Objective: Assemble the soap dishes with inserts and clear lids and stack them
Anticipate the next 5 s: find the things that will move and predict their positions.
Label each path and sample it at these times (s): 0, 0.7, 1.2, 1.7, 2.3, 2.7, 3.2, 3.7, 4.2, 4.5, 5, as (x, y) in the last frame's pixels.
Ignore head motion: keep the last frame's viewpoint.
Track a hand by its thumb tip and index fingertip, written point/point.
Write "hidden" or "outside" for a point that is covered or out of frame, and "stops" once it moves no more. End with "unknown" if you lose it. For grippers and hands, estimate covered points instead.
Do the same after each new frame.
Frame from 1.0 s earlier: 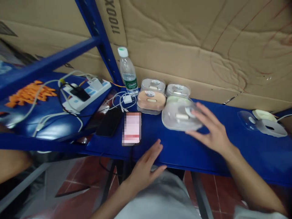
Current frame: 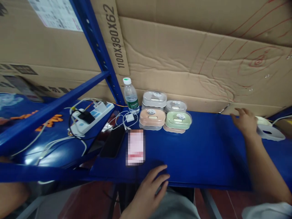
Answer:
grey slotted soap dish: (270, 133) (248, 130) (235, 135) (219, 141) (203, 168) (175, 163) (169, 153) (182, 149) (182, 149) (178, 158) (177, 159)
cream soap dish tray: (263, 121) (263, 121) (263, 121) (263, 121) (263, 121) (235, 124) (188, 150) (188, 150) (182, 149) (178, 157) hidden
clear lid with sticker: (244, 128) (244, 128) (244, 128) (204, 120) (195, 123) (195, 123) (195, 123) (209, 133) (215, 136) (213, 135) (177, 156)
left hand: (164, 182)/(171, 176) (166, 179)/(171, 175) (167, 177)/(171, 173) (168, 177)/(174, 176) (189, 181)/(197, 172) (166, 177)/(169, 169) (163, 168)/(164, 161) (175, 163)/(176, 155) (179, 161)/(178, 155) (173, 170)/(173, 164) (171, 171)/(166, 147)
right hand: (229, 112)/(233, 108) (252, 126)/(253, 124) unknown

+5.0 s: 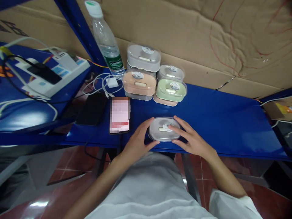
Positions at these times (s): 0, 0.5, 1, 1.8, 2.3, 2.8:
grey slotted soap dish: (164, 130) (163, 130) (183, 71) (177, 68) (174, 67) (174, 67)
clear lid with sticker: (164, 128) (163, 128) (184, 66) (179, 62) (176, 61) (199, 50)
left hand: (157, 140)/(154, 119) (157, 140)/(154, 119) (152, 137)/(154, 125) (140, 85)/(143, 74) (146, 54)/(148, 50) (145, 57)/(149, 51)
right hand: (174, 142)/(169, 127) (172, 142)/(171, 130) (187, 79)/(191, 60) (186, 71)/(185, 55) (178, 69)/(179, 57) (198, 61)/(204, 45)

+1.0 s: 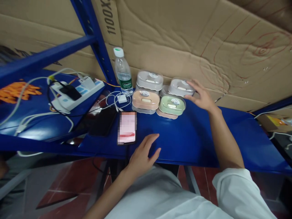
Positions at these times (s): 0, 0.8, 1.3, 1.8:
grey slotted soap dish: (181, 89) (176, 87) stops
clear lid with sticker: (182, 86) (178, 84) (175, 83) (192, 76)
left hand: (157, 147)/(159, 135) (148, 102)/(151, 93) (152, 78)/(153, 75) (151, 80)/(154, 75)
right hand: (185, 96)/(187, 81) (183, 90)/(182, 78) (177, 89)/(177, 80) (193, 83)/(196, 72)

